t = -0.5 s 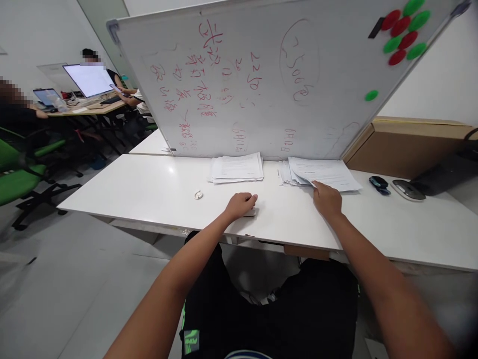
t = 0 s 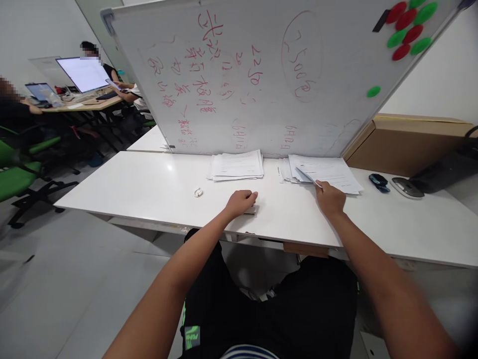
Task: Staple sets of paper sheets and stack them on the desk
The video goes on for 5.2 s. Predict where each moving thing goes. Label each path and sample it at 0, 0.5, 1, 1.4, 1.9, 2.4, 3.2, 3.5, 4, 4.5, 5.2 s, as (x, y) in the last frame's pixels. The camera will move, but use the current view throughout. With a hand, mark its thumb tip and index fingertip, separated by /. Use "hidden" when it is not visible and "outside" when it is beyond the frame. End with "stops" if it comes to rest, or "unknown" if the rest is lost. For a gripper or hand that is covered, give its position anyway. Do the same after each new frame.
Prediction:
set of paper sheets with red stamp: (321, 176) (331, 176) (362, 225) (411, 300) (431, 334) (395, 309) (387, 323) (368, 310) (359, 299) (368, 282) (331, 225)
left hand: (257, 192)/(254, 205) (257, 193)/(252, 205) (250, 187)/(250, 200) (305, 206)/(297, 202) (302, 206)/(287, 211) (294, 206)/(280, 211) (289, 200)/(278, 212) (284, 200)/(279, 213) (297, 213)/(285, 211) (295, 206)/(277, 202) (295, 203)/(292, 198)
right hand: (318, 186)/(318, 182) (351, 185)/(354, 185) (392, 231)/(389, 222) (386, 252)/(383, 240) (386, 257)/(369, 240) (382, 257)/(374, 241) (369, 254)/(358, 243) (365, 253)/(355, 241) (366, 251)/(350, 245) (330, 233)/(334, 219) (310, 211)/(305, 208)

